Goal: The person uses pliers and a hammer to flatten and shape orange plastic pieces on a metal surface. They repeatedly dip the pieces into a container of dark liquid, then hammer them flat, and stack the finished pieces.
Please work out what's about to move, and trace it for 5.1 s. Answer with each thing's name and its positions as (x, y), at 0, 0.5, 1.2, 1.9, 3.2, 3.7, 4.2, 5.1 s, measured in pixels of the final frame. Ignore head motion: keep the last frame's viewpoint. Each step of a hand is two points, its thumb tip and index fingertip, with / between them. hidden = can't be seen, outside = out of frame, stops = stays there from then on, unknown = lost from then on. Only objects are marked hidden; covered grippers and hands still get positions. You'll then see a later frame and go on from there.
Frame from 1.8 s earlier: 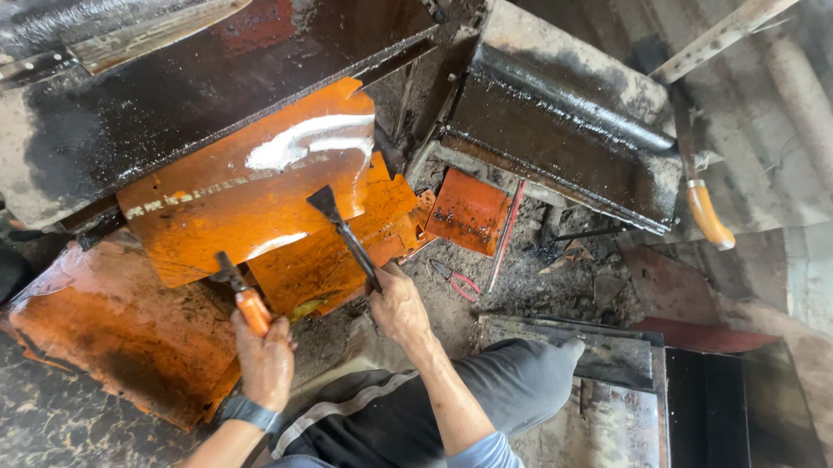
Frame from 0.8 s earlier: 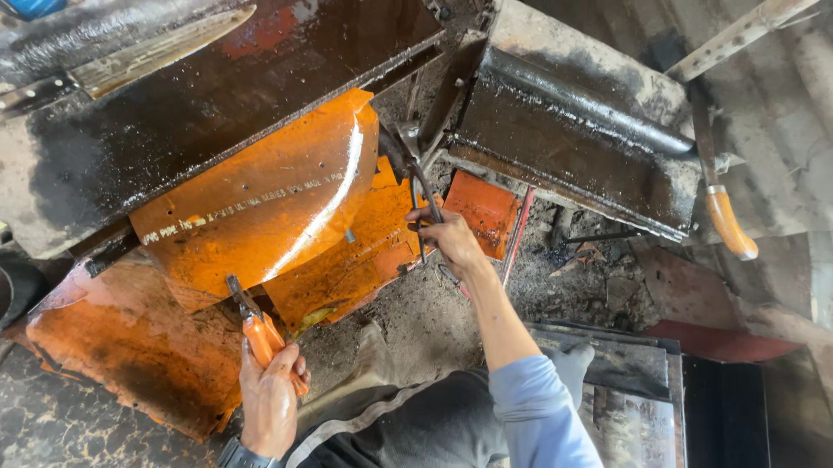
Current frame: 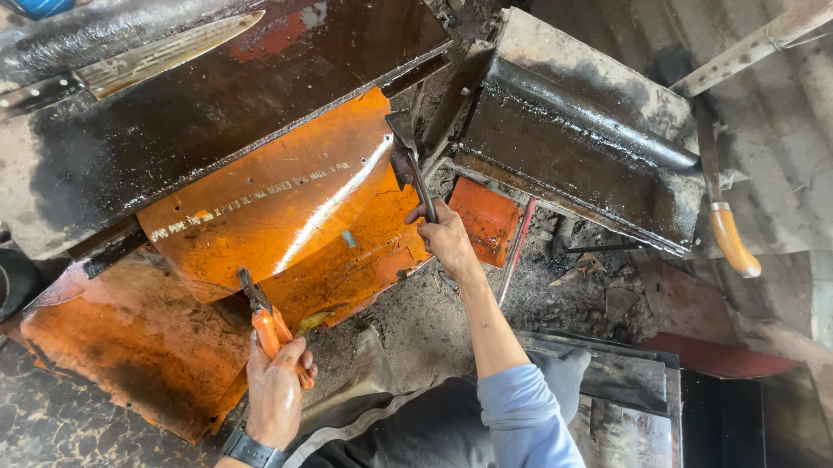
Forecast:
orange-handled pliers: (267, 320) (263, 307) (279, 298) (266, 264) (303, 274) (313, 276) (476, 279) (479, 275)
dark flat-jawed metal tongs: (414, 169) (410, 150) (384, 279) (332, 206) (322, 188) (333, 193) (458, 254) (464, 254)
grey metal lever rod: (348, 238) (348, 238) (348, 238) (348, 238) (348, 238) (348, 238) (348, 238) (324, 182)
left hand: (297, 342)/(286, 334) (300, 331)/(285, 318) (317, 314)/(302, 309) (306, 278)/(288, 264) (328, 294)/(315, 270) (341, 292)/(330, 273) (406, 274)/(412, 275) (350, 237)/(351, 244)
right hand: (421, 232)/(411, 223) (437, 211)/(422, 206) (392, 336)/(380, 324) (363, 266)/(354, 264) (346, 253)/(333, 247) (356, 258)/(344, 250) (454, 289)/(453, 292) (459, 287)/(459, 287)

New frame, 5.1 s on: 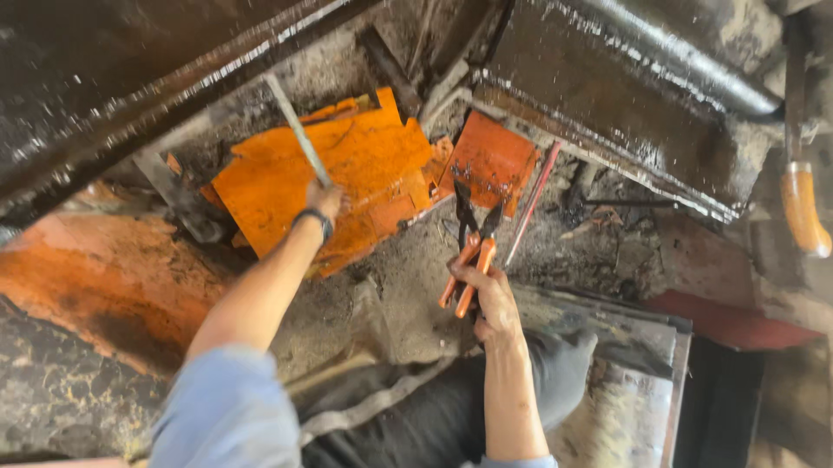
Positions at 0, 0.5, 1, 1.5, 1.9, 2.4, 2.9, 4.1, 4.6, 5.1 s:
orange-handled pliers: (483, 254) (481, 260) (479, 254) (478, 257) (479, 265) (472, 255) (472, 257) (496, 281) (484, 269) (577, 335)
dark flat-jawed metal tongs: (466, 227) (466, 236) (463, 228) (463, 230) (464, 241) (459, 231) (457, 234) (493, 252) (478, 242) (600, 295)
grey metal lever rod: (298, 130) (292, 144) (300, 116) (306, 101) (306, 139) (291, 123) (288, 105) (324, 94) (316, 104) hidden
left hand: (345, 189)/(345, 197) (340, 182)/(327, 181) (341, 158)/(340, 164) (335, 122)/(337, 132) (342, 160)/(338, 168) (342, 173)/(339, 179) (323, 131)/(317, 141) (310, 124)/(312, 128) (314, 161)/(309, 171) (370, 176)/(356, 176)
right hand: (457, 268)/(458, 266) (458, 269)/(455, 267) (455, 266)/(453, 265) (457, 266)/(452, 266) (457, 266)/(452, 263) (450, 270)/(447, 271) (447, 275)/(445, 273) (469, 291)/(467, 288) (457, 287)/(454, 283) (555, 344)/(554, 334)

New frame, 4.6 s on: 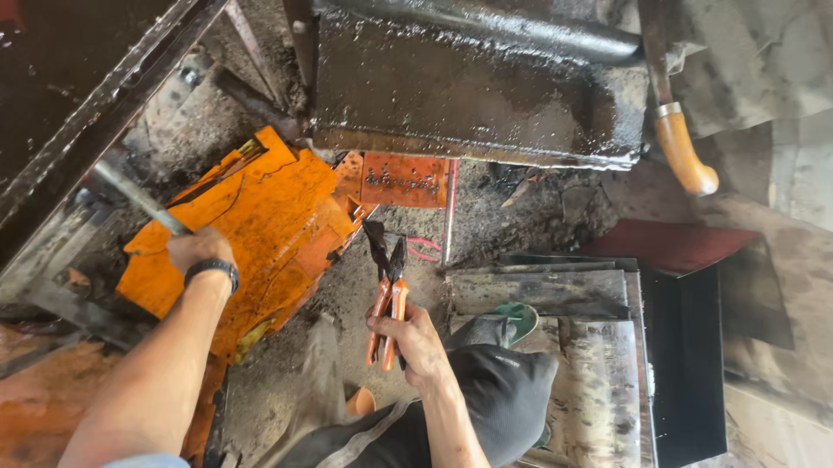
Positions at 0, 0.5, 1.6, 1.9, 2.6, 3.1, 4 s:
orange-handled pliers: (397, 294) (493, 341) outside outside hidden hidden outside
dark flat-jawed metal tongs: (381, 268) (503, 292) outside outside hidden hidden outside
left hand: (202, 234)/(204, 245) (262, 230)/(249, 235) outside outside (560, 415)/(558, 411) (566, 457)/(561, 452) outside
right hand: (373, 325)/(371, 319) (470, 363)/(469, 350) outside outside (577, 463)/(569, 452) (551, 420)/(542, 414) outside

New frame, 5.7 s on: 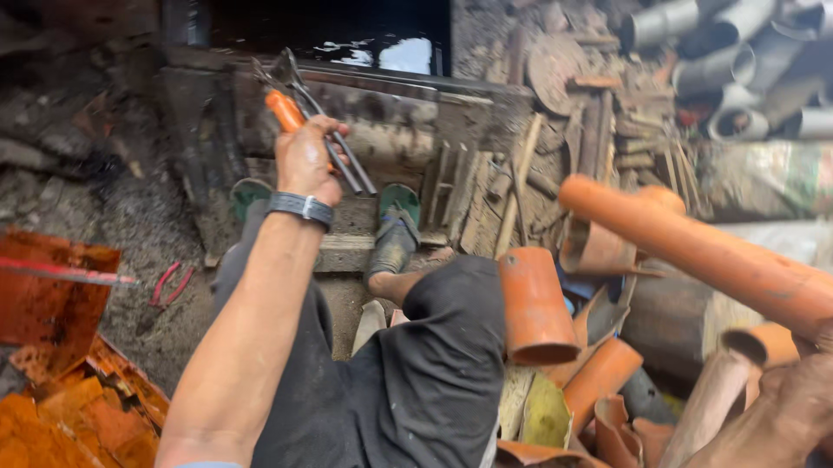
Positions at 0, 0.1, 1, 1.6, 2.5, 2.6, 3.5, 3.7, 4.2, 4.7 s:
orange-handled pliers: (284, 107) (278, 121) (239, 123) (233, 125) (109, 190) (90, 207) (133, 319) (112, 285) (101, 287) hidden
dark flat-jawed metal tongs: (323, 124) (319, 136) (279, 135) (260, 109) (173, 115) (164, 109) outside (57, 269) (59, 238) (73, 230)
long narrow orange pipe: hidden hidden (372, 41) (327, 48) stops
left hand: (329, 120)/(331, 122) (322, 125)/(327, 127) (290, 127)/(275, 124) (271, 117)/(250, 118) (132, 185)/(142, 185) (110, 214)/(123, 214) (151, 312)/(154, 313) (119, 279)/(117, 285) (116, 283)/(114, 285) (112, 278)/(117, 282)

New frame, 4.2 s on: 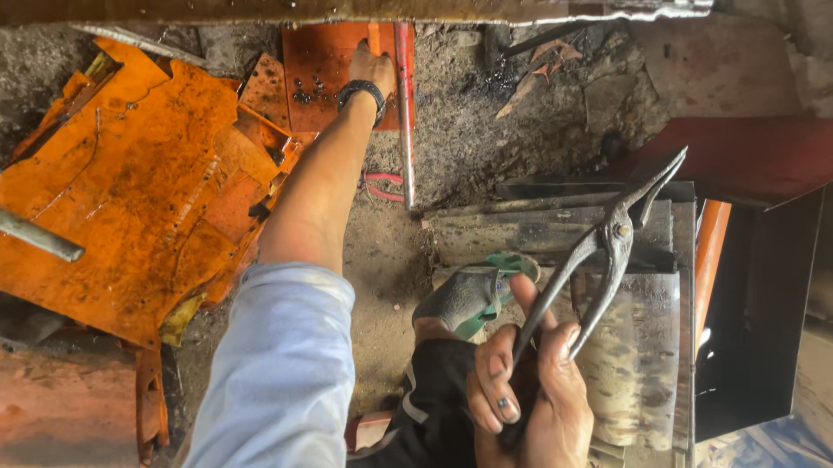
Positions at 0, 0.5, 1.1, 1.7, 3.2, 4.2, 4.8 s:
orange-handled pliers: (374, 39) hidden hidden hidden (455, 266) (377, 209) (370, 201)
dark flat-jawed metal tongs: (592, 273) (596, 270) (613, 268) (614, 265) (493, 288) (418, 224) (418, 226)
machete with wooden handle: hidden hidden hidden hidden outside (536, 255) (536, 152)
left hand: (383, 59)/(378, 51) (384, 44)/(378, 46) (374, 34)/(379, 41) (369, 38)/(375, 49) (525, 293)/(495, 269) (456, 226)/(423, 196) (453, 227)/(414, 197)
right hand: (581, 333)/(522, 285) (585, 336)/(524, 287) (594, 338)/(529, 289) (598, 341)/(532, 291) outside (564, 413)/(577, 416) (555, 288)/(569, 288)

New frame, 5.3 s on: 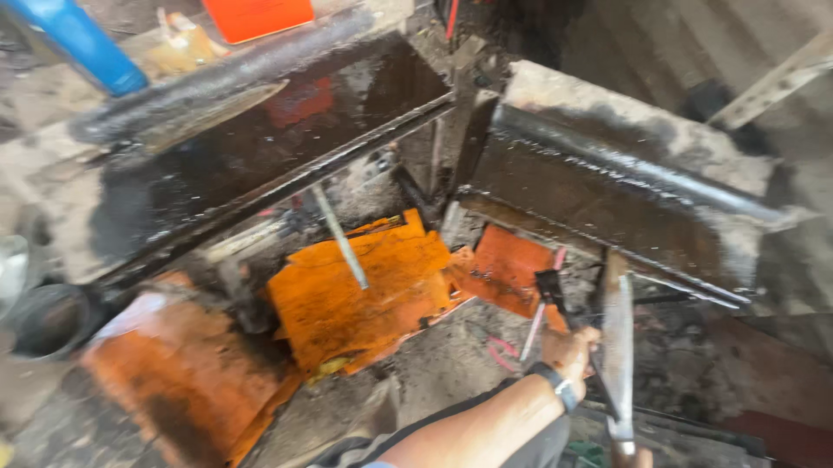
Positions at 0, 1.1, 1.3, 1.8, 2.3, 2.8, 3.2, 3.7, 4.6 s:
orange-handled pliers: (554, 316) (546, 310) (549, 310) (542, 309) (538, 309) (534, 306) (540, 309) (541, 308) (533, 306)
dark flat-jawed metal tongs: (577, 335) (563, 327) (566, 328) (561, 324) (557, 324) (552, 319) (559, 324) (559, 323) (553, 319)
machete with wooden handle: (618, 351) (589, 355) (601, 338) (598, 307) (575, 318) (610, 360) (600, 320) (602, 332) (623, 275)
left hand: (591, 327)/(579, 326) (586, 328)/(571, 324) (586, 328)/(569, 322) (580, 325)/(565, 320) (577, 324)/(559, 319) (572, 321)/(552, 314) (579, 326)/(563, 321) (578, 323)/(560, 316) (572, 317)/(551, 305)
right hand: (611, 433)/(624, 424) (572, 458)/(580, 458) (583, 430)/(589, 440) (601, 381)/(612, 387) (587, 419)/(596, 419) outside/(632, 465) (587, 402)/(599, 402) (589, 428)/(596, 430) (611, 320)/(623, 323)

